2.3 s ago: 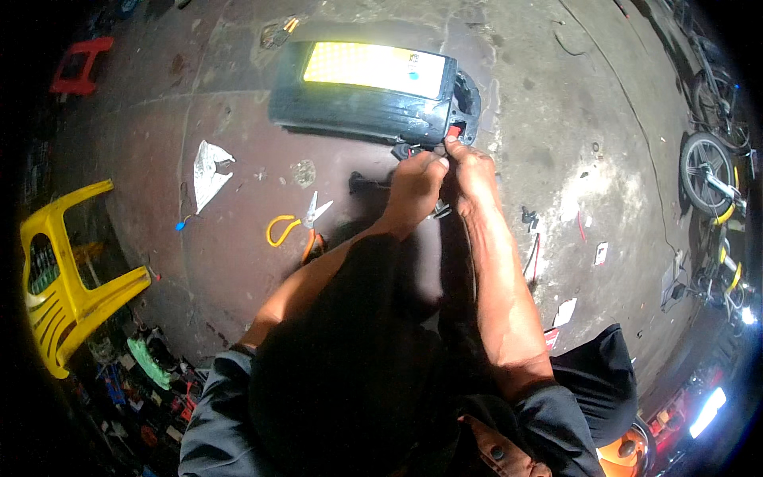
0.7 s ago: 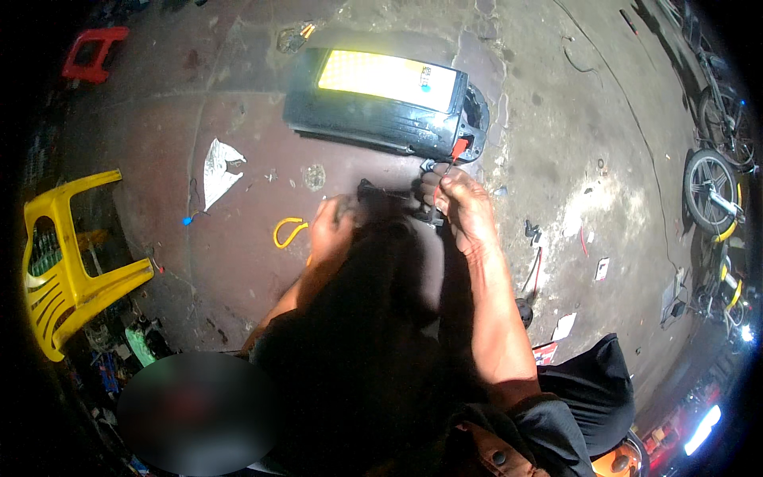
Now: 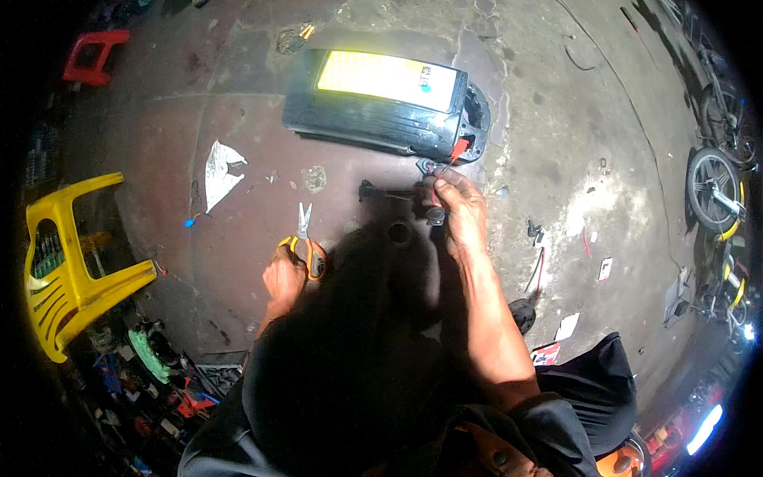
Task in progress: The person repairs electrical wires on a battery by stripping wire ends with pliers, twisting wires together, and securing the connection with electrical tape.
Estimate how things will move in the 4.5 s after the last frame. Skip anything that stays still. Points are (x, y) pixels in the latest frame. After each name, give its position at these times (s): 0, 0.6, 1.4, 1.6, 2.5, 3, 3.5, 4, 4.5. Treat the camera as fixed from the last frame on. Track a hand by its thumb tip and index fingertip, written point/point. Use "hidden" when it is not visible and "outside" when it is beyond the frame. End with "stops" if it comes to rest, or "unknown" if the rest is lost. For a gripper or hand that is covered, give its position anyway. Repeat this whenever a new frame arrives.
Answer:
yellow and orange handled scissors: (303, 241) (307, 243) (401, 192) (409, 190) (418, 193) (426, 187) (420, 186) (421, 192) (350, 199)
left hand: (299, 256)/(285, 245) (317, 257)/(298, 251) (394, 211)/(385, 191) (407, 206)/(393, 185) (408, 208)/(397, 197) (409, 209)/(401, 202) (414, 201)/(405, 195) (408, 208)/(400, 203) (333, 198)/(325, 191)
right hand: (441, 177)/(438, 169) (433, 173)/(431, 165) (437, 172)/(429, 164) (438, 173)/(431, 161) (441, 177)/(436, 161) (442, 180)/(443, 162) (447, 179)/(449, 158) (445, 177)/(444, 162) (427, 171)/(424, 173)

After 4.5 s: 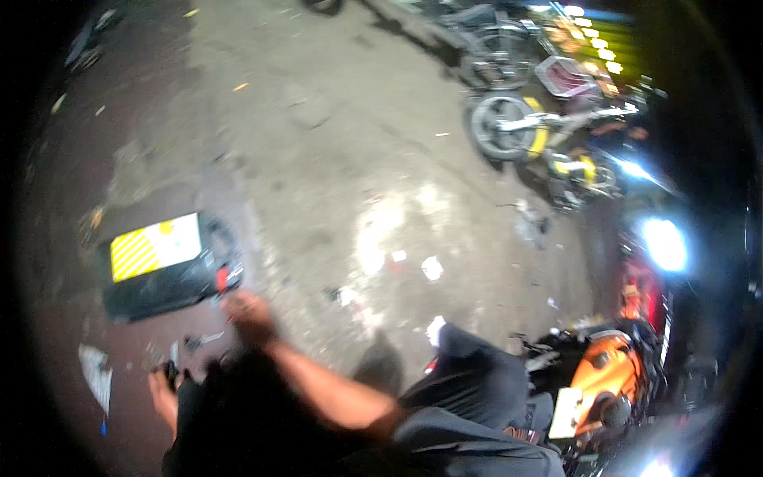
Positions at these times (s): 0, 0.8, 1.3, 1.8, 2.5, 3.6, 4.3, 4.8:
yellow and orange handled scissors: (173, 364) (149, 389) stops
red battery lead with sleeve: (222, 279) (192, 309) (224, 280) stops
left hand: (172, 365)/(164, 361) (217, 319)/(217, 308) (220, 309)/(226, 314) (218, 308)/(222, 317) (226, 309)/(233, 312) (228, 314)/(234, 319) (226, 314)/(233, 319) (224, 311)/(228, 316)
right hand: (218, 308)/(219, 309) (225, 315)/(223, 306) (235, 298)/(233, 302) (255, 284)/(258, 280) (237, 298)/(234, 298) (237, 299)/(235, 299) (235, 297)/(238, 297) (232, 291)/(234, 287)

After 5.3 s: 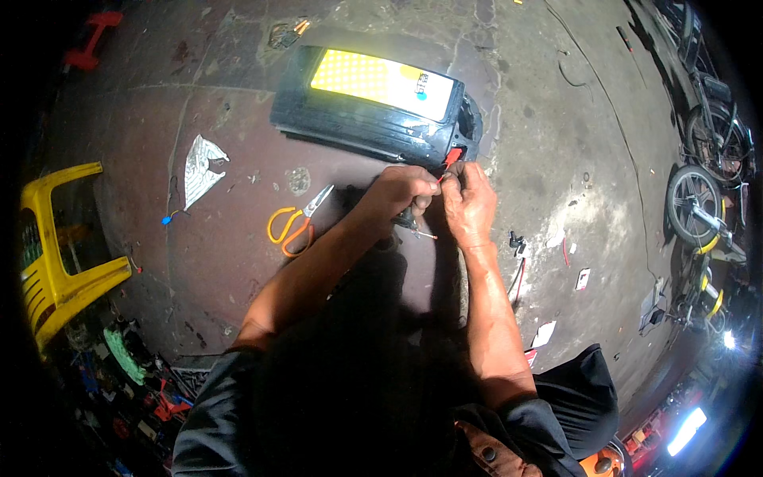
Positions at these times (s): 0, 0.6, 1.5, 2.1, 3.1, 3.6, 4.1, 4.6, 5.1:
black connector with white wire: (407, 221) (417, 231) hidden hidden (424, 229) (432, 226) (428, 231) (435, 229) (432, 237)
left hand: (432, 189)/(434, 195) (435, 199)/(437, 196) (445, 186)/(442, 174) (444, 187)/(436, 180) (438, 184)/(431, 191) (441, 189)/(444, 182) (434, 178)/(435, 195) (446, 190)/(443, 208) (442, 195)/(445, 203)
right hand: (451, 171)/(456, 168) (455, 186)/(454, 185) (453, 190)/(448, 181) (448, 193)/(441, 186) (450, 193)/(440, 186) (455, 196)/(450, 182) (449, 198)/(442, 188) (465, 184)/(453, 179) (453, 166)/(440, 173)

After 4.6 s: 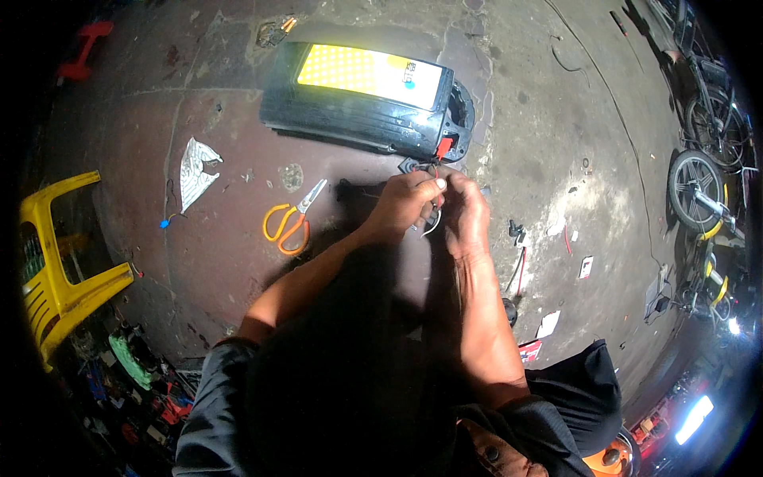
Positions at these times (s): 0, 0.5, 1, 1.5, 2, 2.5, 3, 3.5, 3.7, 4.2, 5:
yellow and orange handled scissors: (294, 215) (294, 215) (294, 215) (294, 215) (294, 215) (294, 215) (294, 215) (294, 215) (297, 211) (294, 213) (374, 203)
black connector with white wire: (427, 219) (425, 228) (433, 257) (433, 296) stops
black socket with red wire: (408, 166) (408, 166) (408, 166) (408, 166) (408, 166) (408, 166) (408, 166) (408, 166) (408, 166) (399, 168) (416, 190)
left hand: (439, 180)/(437, 199) (436, 185)/(439, 193) (437, 256)/(439, 249) (443, 162)/(456, 146) (446, 167)/(451, 160) (450, 158)/(455, 150) (447, 162)/(455, 142) (333, 191)/(334, 182) (300, 220)/(298, 202) (289, 231)/(279, 216) (379, 220)/(374, 206)
right hand: (459, 172)/(446, 168) (446, 154)/(432, 162) (464, 162)/(447, 163) (458, 158)/(453, 165) (457, 173)/(460, 173) (495, 179)/(491, 196) (452, 167)/(457, 162) (428, 193)/(432, 185) (423, 197)/(418, 183) (405, 181)/(407, 167) (420, 168)/(417, 168)

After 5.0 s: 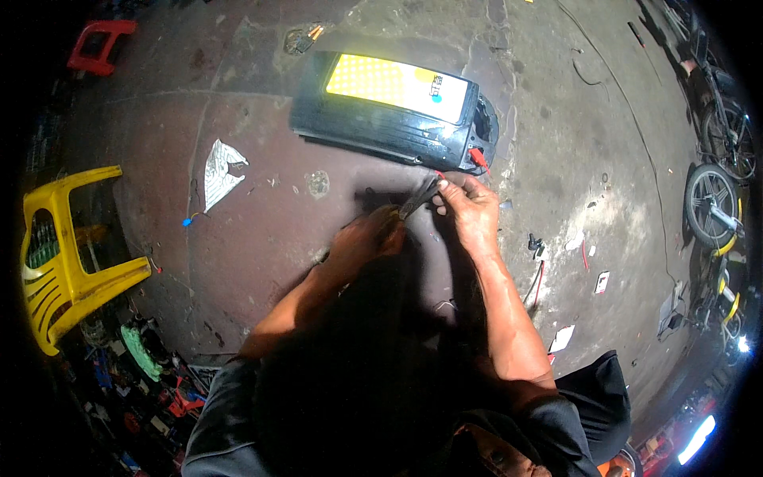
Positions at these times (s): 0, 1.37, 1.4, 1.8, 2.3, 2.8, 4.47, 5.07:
yellow and orange handled scissors: (402, 213) (423, 214) (422, 214) (421, 217) (421, 218) (343, 206) (325, 206) (325, 206)
black socket with red wire: (442, 203) (443, 213) (444, 214) (448, 219) (442, 219) (438, 191) (474, 306) (474, 306)
left hand: (402, 229)/(397, 216) (423, 235)/(418, 237) (424, 233)/(420, 239) (420, 240)/(427, 252) (418, 256)/(427, 247) (334, 228)/(325, 210) (470, 203)/(471, 193) (483, 210)/(487, 203)
right hand: (444, 181)/(441, 180) (457, 186)/(451, 189) (457, 185)/(451, 189) (462, 185)/(455, 190) (437, 189)/(451, 199) (443, 192)/(446, 182) (666, 111)/(664, 94) (496, 170)/(492, 173)

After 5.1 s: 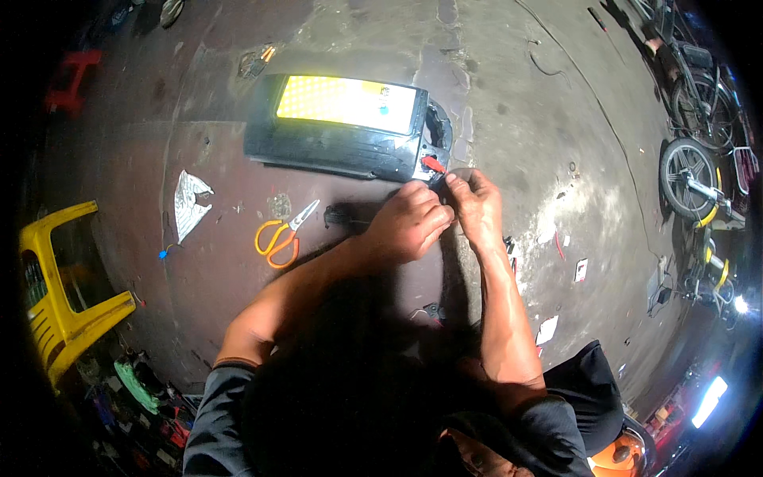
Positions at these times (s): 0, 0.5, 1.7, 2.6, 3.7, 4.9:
left hand: (442, 217)/(445, 209) (436, 195)/(436, 186) (436, 192)/(437, 186) (436, 190)/(438, 182) (436, 188)/(436, 185) (430, 195)/(437, 185)
right hand: (453, 175)/(449, 178) (450, 184)/(445, 184) (456, 192)/(455, 176) (465, 179)/(463, 175) (454, 189)/(456, 179) (445, 187)/(445, 193)

